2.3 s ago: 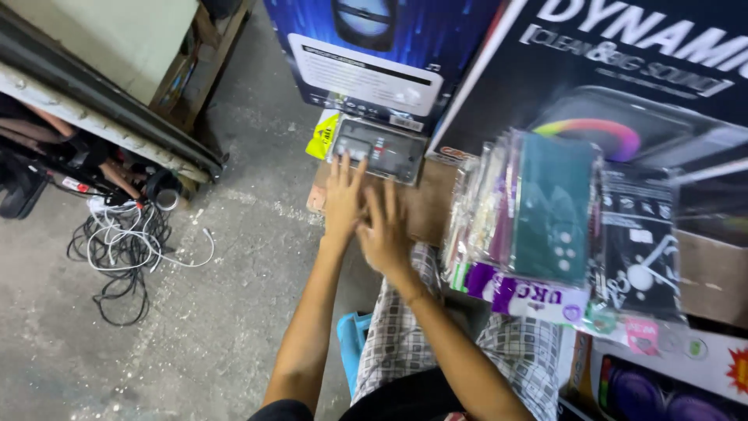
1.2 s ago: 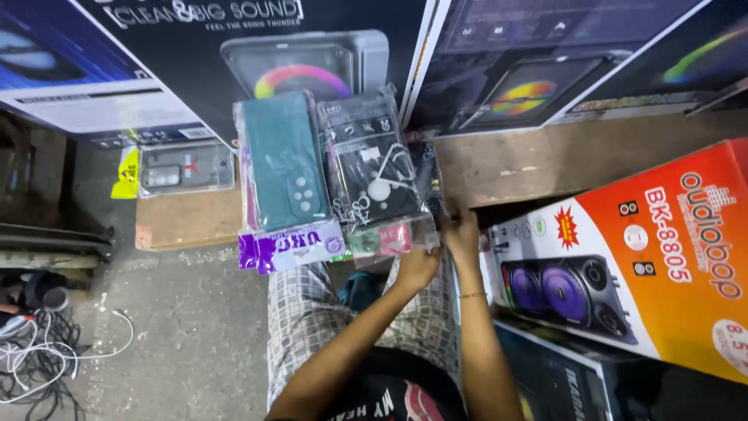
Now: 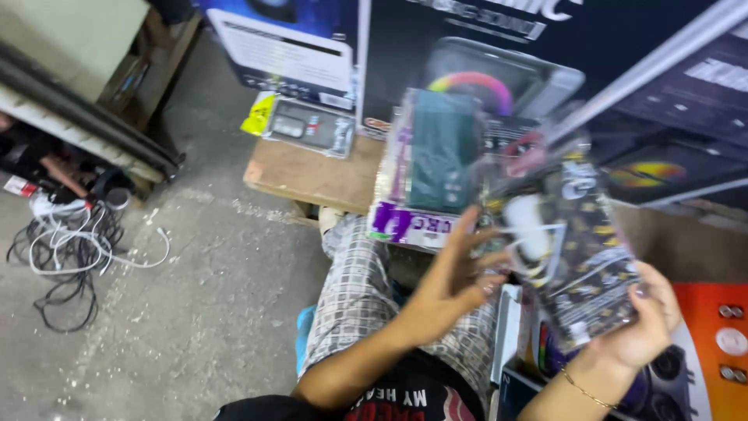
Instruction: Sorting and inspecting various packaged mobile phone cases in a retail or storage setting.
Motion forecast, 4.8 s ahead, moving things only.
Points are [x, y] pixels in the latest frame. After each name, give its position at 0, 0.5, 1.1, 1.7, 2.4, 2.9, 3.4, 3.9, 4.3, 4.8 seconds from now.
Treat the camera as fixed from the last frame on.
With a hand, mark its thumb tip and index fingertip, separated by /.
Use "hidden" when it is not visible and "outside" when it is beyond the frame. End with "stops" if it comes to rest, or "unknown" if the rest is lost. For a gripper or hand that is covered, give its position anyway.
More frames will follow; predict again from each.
packaged black and yellow patterned phone case: [563, 243] [302, 215] [286, 135] [305, 124] [296, 118] stops
packaged plain black phone case with white header: hidden hidden hidden hidden hidden hidden [523, 210] [537, 212] [635, 216] [311, 217]
left hand: [489, 291]/[473, 212] [247, 239]/[213, 212] [248, 144]/[220, 128] [269, 137]/[247, 118] [289, 158]/[264, 140] [504, 260]/[521, 250] [515, 265]/[517, 258] [544, 277]/[543, 242] [575, 317]/[585, 255] [243, 226]/[225, 187]
right hand: [636, 298]/[632, 269] [356, 253]/[380, 195] [306, 172]/[316, 149] [318, 159]/[329, 134] [297, 207]/[305, 181] [566, 284]/[567, 268] [533, 245]/[542, 229] [552, 258]/[563, 248] [658, 286]/[671, 264] [405, 239]/[407, 212]

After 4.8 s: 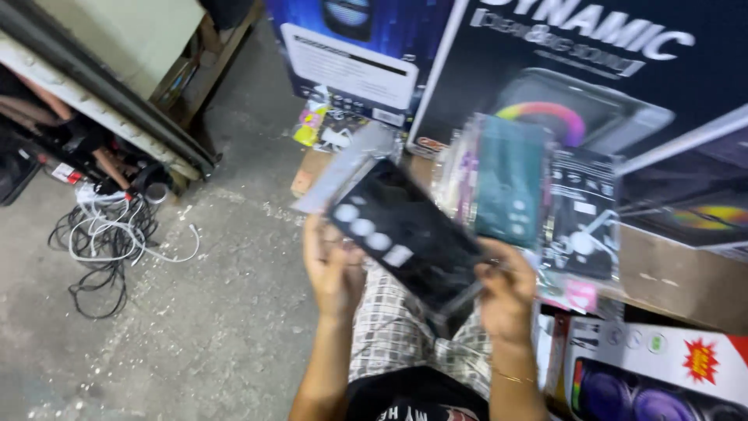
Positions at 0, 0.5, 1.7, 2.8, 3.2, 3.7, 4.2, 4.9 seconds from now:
packaged plain black phone case with white header: [400, 240] [318, 190] [361, 125] stops
packaged phone case with black printed insert and pink tag: hidden hidden hidden [584, 241] [582, 252] [682, 279] [643, 228] [318, 203]
left hand: [343, 245]/[324, 204] [283, 205]/[263, 195] [344, 160]/[343, 149] [580, 338]/[583, 320] [554, 323]/[560, 302] [625, 345]/[621, 291] [585, 316]/[576, 240] [276, 201]/[237, 189]
right hand: [487, 270]/[488, 242] [353, 224]/[379, 193] [363, 183]/[375, 163] [591, 318]/[600, 307] [558, 296]/[575, 285] [654, 344]/[676, 333] [656, 326]/[676, 305] [370, 262]/[395, 220]

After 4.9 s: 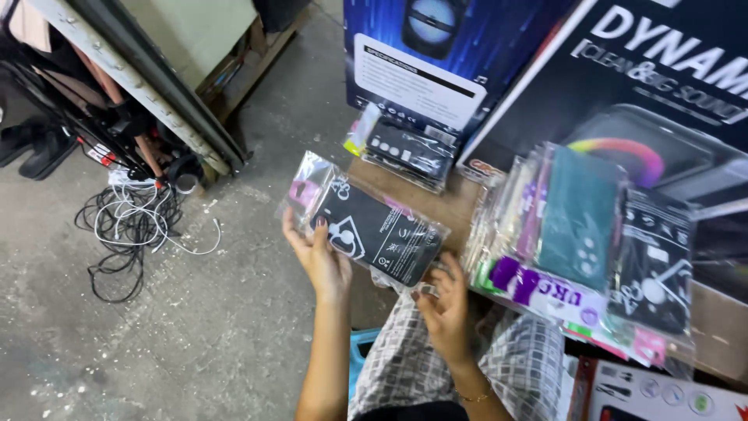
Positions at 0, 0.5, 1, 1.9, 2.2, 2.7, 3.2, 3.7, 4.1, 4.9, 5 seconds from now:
packaged phone case with black printed insert and pink tag: [374, 230] [390, 155] [406, 136] [402, 143] stops
packaged teal phone case: [579, 219] [579, 219] [579, 219] [579, 219] [564, 210] [566, 193] [434, 191] [387, 209] [391, 209] [388, 201] [388, 200]
left hand: [325, 222]/[285, 204] [357, 162]/[348, 141] [384, 152]/[366, 126] [510, 231]/[515, 199] [523, 235]/[516, 200] [518, 242]/[516, 200] [382, 233]/[385, 184] [346, 207]/[367, 184] [356, 193]/[363, 171] [357, 215]/[345, 190] [356, 215]/[346, 191]
right hand: [420, 296]/[449, 255] [411, 198]/[422, 178] [402, 195]/[419, 168] [539, 290]/[561, 265] [542, 280]/[575, 244] [543, 274]/[575, 245] [433, 267]/[466, 243] [422, 231]/[441, 213] [419, 242]/[437, 229] [408, 233]/[417, 219] [408, 234]/[417, 221]

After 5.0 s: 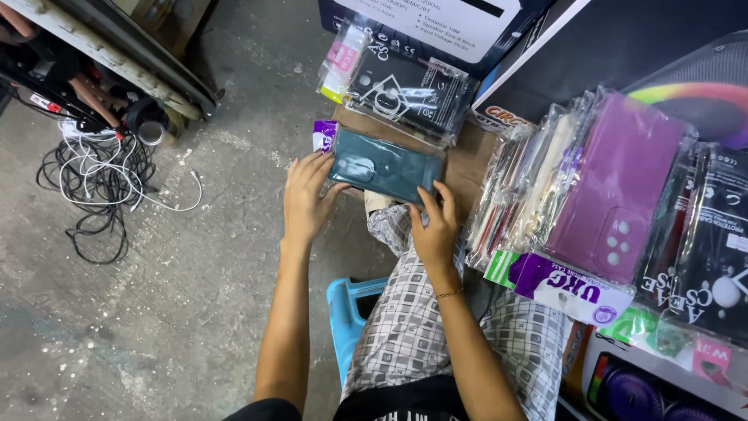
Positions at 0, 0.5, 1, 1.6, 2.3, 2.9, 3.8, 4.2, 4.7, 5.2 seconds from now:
packaged purple phone case: [617, 191] [617, 191] [617, 191] [617, 191] [554, 167] [380, 256] [381, 159] stops
packaged navy phone case: hidden hidden hidden hidden [599, 194] [599, 194] [599, 194] [599, 194] [599, 194] [587, 180]
left hand: [347, 187]/[332, 157] [350, 181]/[336, 152] [346, 169]/[331, 138] [491, 237]/[500, 203] [472, 248]/[472, 197] [294, 268]/[316, 236] [329, 136]/[316, 103] [338, 126]/[322, 92] [315, 120]/[296, 88] [515, 224]/[513, 202]
right hand: [410, 205]/[420, 189] [413, 204]/[421, 191] [408, 201]/[416, 178] [581, 296]/[603, 271] [521, 289]/[543, 256] [422, 253]/[454, 201] [411, 191]/[424, 168] [402, 202]/[426, 172] [394, 233]/[408, 199] [590, 261]/[603, 234]

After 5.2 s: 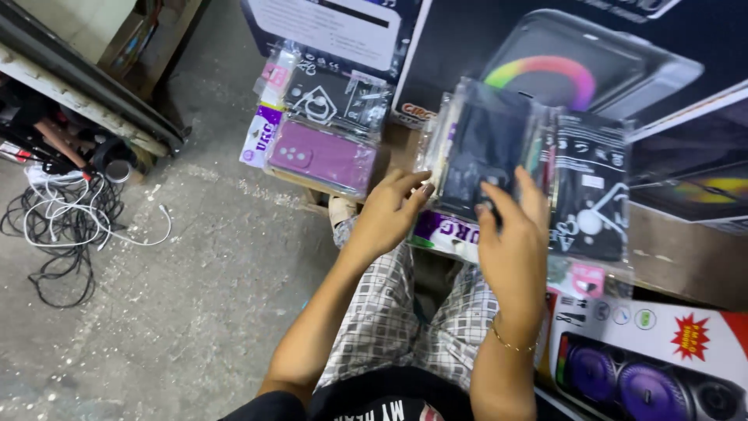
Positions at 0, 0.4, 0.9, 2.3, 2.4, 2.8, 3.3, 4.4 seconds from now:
packaged navy phone case: [486, 150] [462, 154] [401, 195] [326, 164] stops
packaged black phone case with white bows: hidden hidden [474, 161] [474, 161] [474, 161] [474, 161] [479, 159] [291, 237]
left hand: [427, 189]/[427, 174] [424, 197]/[417, 171] [330, 223]/[328, 179] [274, 147]/[260, 118] [272, 144]/[261, 114] [326, 168]/[327, 165] [436, 200]/[418, 194] [216, 252]/[215, 196]
right hand: [484, 208]/[490, 184] [446, 221]/[457, 195] [462, 178]/[479, 147] [358, 184]/[372, 162] [357, 187]/[373, 162] [378, 237]/[372, 207] [449, 227]/[453, 193] [347, 244]/[367, 202]

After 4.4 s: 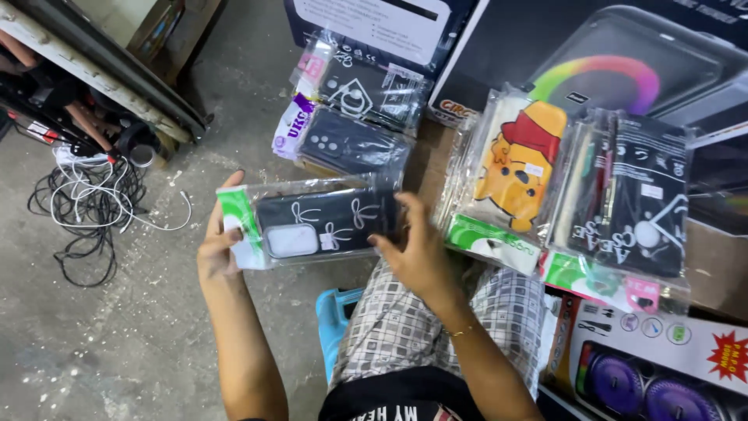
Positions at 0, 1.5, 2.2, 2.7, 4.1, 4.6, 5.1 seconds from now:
packaged black phone case with white bows: [321, 222] [349, 145] [349, 145] [349, 145] hidden hidden hidden
packaged Winnie the Pooh phone case: [520, 164] [520, 164] [504, 157] [501, 164] [344, 139] stops
left hand: [245, 233]/[245, 175] [416, 174]/[421, 173] [454, 189]/[442, 176] [432, 175]/[429, 161] [299, 127]/[294, 101] [337, 139]/[331, 117] [446, 196]/[438, 189]
right hand: [377, 233]/[401, 191] [428, 241]/[433, 216] [481, 221]/[492, 180] [476, 218]/[503, 177] [367, 178]/[389, 142] [349, 251]/[359, 213] [472, 229]/[485, 201]

